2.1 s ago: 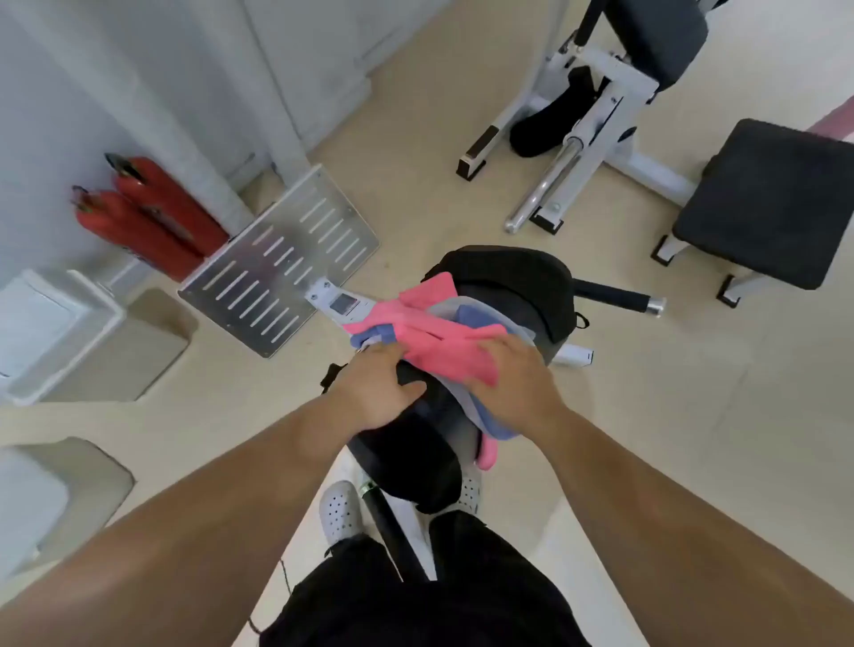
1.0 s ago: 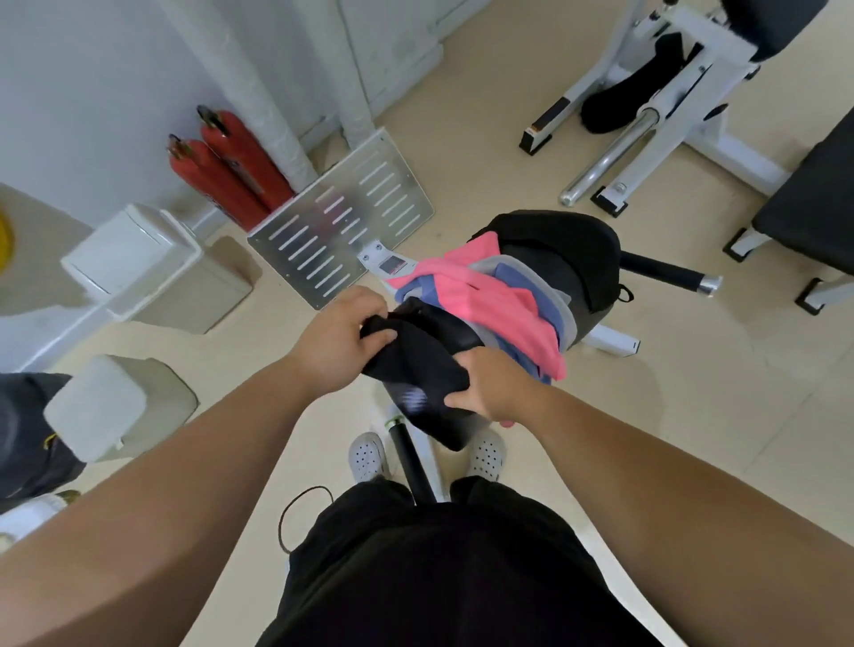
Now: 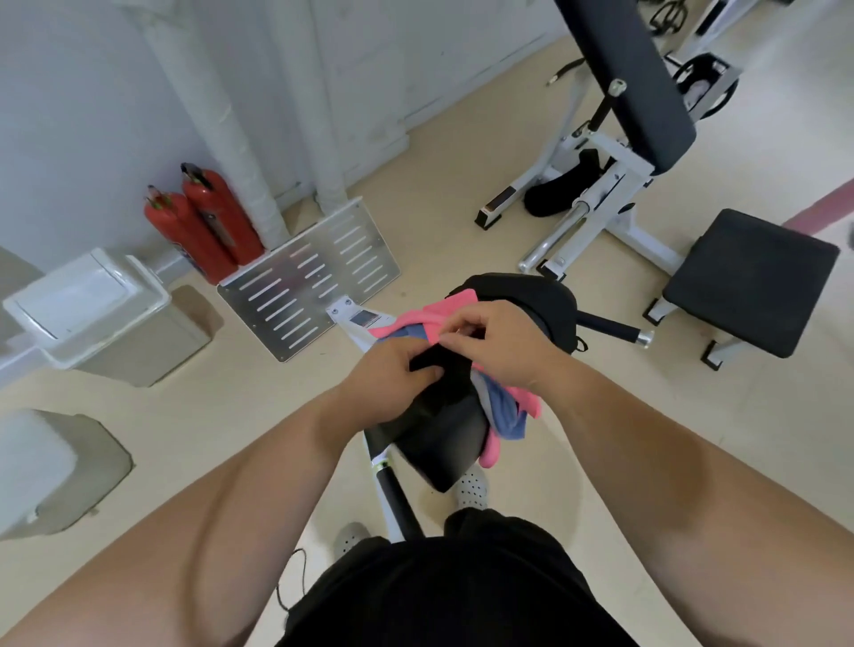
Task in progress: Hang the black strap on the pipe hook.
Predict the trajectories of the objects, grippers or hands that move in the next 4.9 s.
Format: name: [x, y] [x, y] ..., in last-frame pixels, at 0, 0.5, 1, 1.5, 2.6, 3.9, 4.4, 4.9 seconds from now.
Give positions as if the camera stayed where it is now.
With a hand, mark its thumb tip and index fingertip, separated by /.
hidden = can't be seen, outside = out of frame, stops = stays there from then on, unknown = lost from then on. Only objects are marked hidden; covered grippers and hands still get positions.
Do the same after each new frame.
black strap: [434, 367] [496, 322] [484, 333] [465, 342] outside outside outside outside
black strap: [527, 291] [527, 291] [529, 296] [523, 297] [150, 501] [277, 445] [158, 485] [100, 579]
left hand: [436, 368]/[452, 359] [478, 337]/[483, 338] [472, 344]/[468, 349] [452, 352]/[453, 353] outside outside outside/[12, 494] [2, 579]/[21, 545]
right hand: [439, 335]/[439, 339] [542, 306]/[558, 290] [547, 326]/[571, 312] [552, 301]/[550, 285] [117, 447]/[122, 467] [315, 380]/[339, 358] [129, 478]/[107, 475] [80, 555]/[15, 548]

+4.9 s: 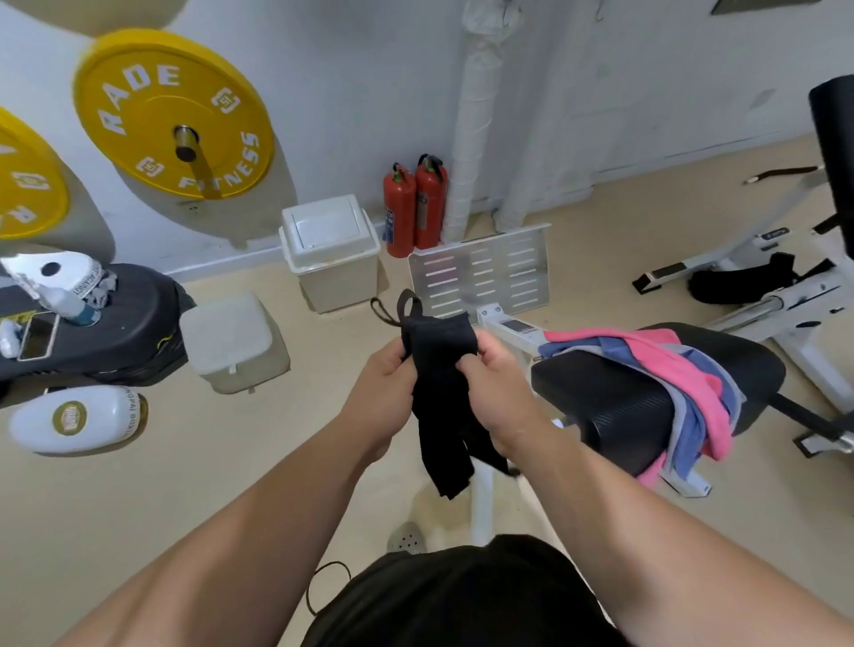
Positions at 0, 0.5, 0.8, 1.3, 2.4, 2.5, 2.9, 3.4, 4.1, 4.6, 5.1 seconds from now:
black strap: [435, 394] [389, 346] [389, 282] [431, 146] [497, 71] [517, 67] [575, 43] [586, 54] [584, 74] [580, 73] [574, 83]
black strap: [448, 394] [398, 345] [393, 282] [436, 148] [500, 72] [520, 68] [578, 43] [588, 55] [585, 74] [581, 73] [575, 83]
left hand: [429, 357]/[451, 341] [369, 301]/[403, 300] [374, 201]/[392, 200] [427, 85]/[439, 93] outside outside outside outside [590, 30]/[595, 27] [595, 21]/[597, 23] [589, 37]/[587, 39]
right hand: [463, 367]/[439, 343] [405, 308]/[402, 295] [395, 218]/[397, 205] [420, 45]/[420, 74] outside outside outside outside [603, 25]/[599, 33] [607, 18]/[606, 21] [593, 35]/[592, 39]

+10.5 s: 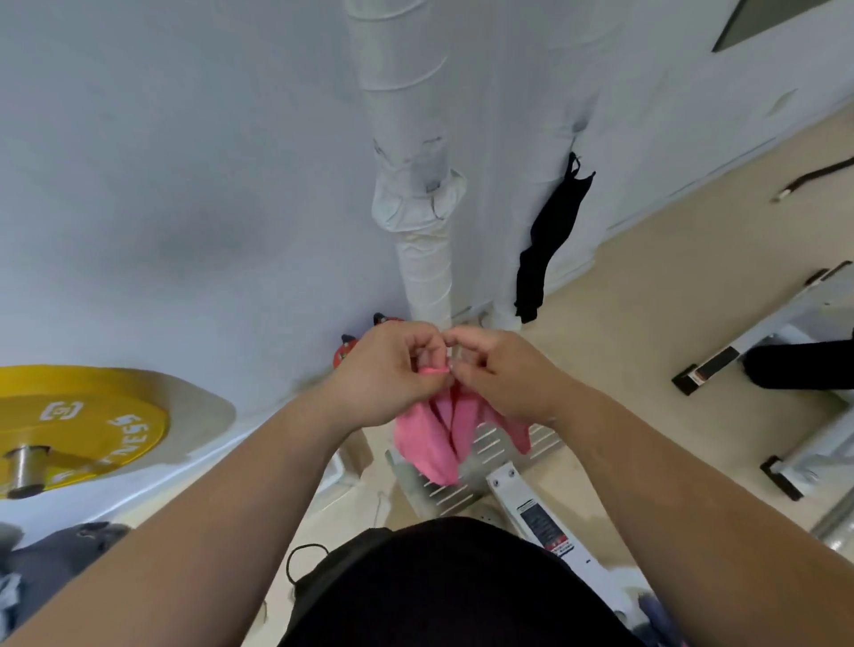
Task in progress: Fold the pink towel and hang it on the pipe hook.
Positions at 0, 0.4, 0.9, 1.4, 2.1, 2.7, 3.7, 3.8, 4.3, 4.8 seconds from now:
pink towel: [447, 424] [488, 372] [512, 323] [508, 337] [530, 368] [528, 364] [463, 308] [466, 302] [507, 301] [504, 319]
left hand: [441, 381]/[433, 377] [494, 328]/[496, 320] [475, 296]/[467, 301] [512, 285]/[526, 294] [492, 280]/[515, 284] [527, 283]/[537, 278] [351, 254]/[356, 263] [348, 252]/[352, 260] [377, 238]/[382, 245] [384, 266]/[397, 272]
right hand: [449, 361]/[427, 346] [488, 328]/[468, 325] [563, 284]/[557, 283] [530, 311]/[524, 278] [519, 298]/[520, 298] [518, 295]/[536, 297] [565, 302]/[577, 308] [578, 269]/[588, 284] [628, 239]/[634, 209] [611, 257]/[606, 274]

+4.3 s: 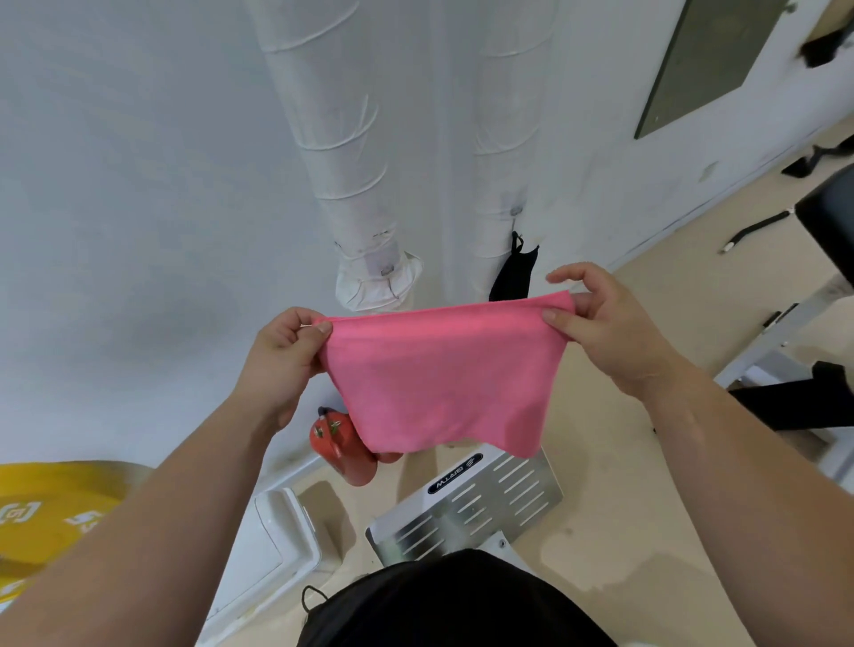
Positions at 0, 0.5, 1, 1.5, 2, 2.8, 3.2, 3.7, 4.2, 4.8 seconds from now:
pink towel: [444, 376] [449, 391] [445, 424] [452, 435] [455, 439] [472, 392] [466, 402] [442, 368] [437, 400] [462, 410]
left hand: [325, 326]/[328, 332] [336, 348]/[349, 353] [423, 366]/[432, 376] [442, 370]/[466, 372] [446, 376]/[460, 374] [428, 363]/[461, 303] [454, 343]/[492, 332] [374, 326]/[413, 284] [346, 388]/[367, 343] [397, 411]/[428, 359]
right hand: [545, 315]/[545, 290] [538, 329]/[536, 344] [455, 372]/[454, 368] [453, 380]/[453, 373] [456, 385]/[467, 381] [503, 316]/[519, 309] [510, 372]/[498, 371] [502, 431]/[491, 422] [517, 442]/[517, 427] [517, 397]/[498, 373]

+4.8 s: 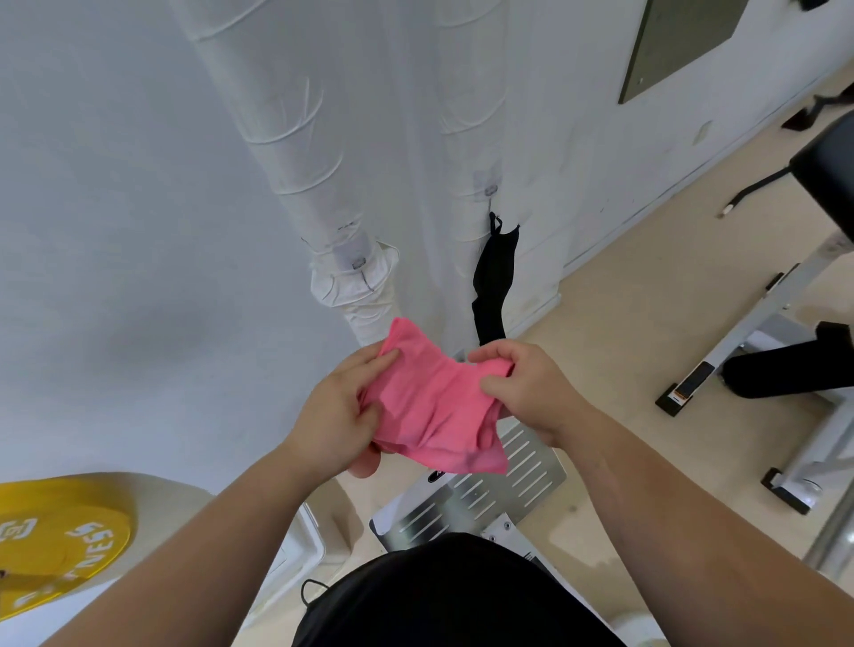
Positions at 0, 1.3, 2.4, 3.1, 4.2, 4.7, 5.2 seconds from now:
pink towel: [434, 403] [449, 385] [434, 379] [355, 334] [364, 274] [369, 263] [361, 271]
left hand: [366, 409]/[396, 353] [408, 365]/[374, 318] [410, 412]/[411, 353] [338, 347]/[332, 331] [356, 293]/[342, 290] [345, 299]/[366, 274] [338, 337]/[360, 281]
right hand: [490, 386]/[470, 362] [499, 335]/[498, 299] [454, 418]/[448, 343] [383, 333]/[374, 289] [386, 277]/[383, 259] [387, 275]/[383, 263] [398, 311]/[384, 269]

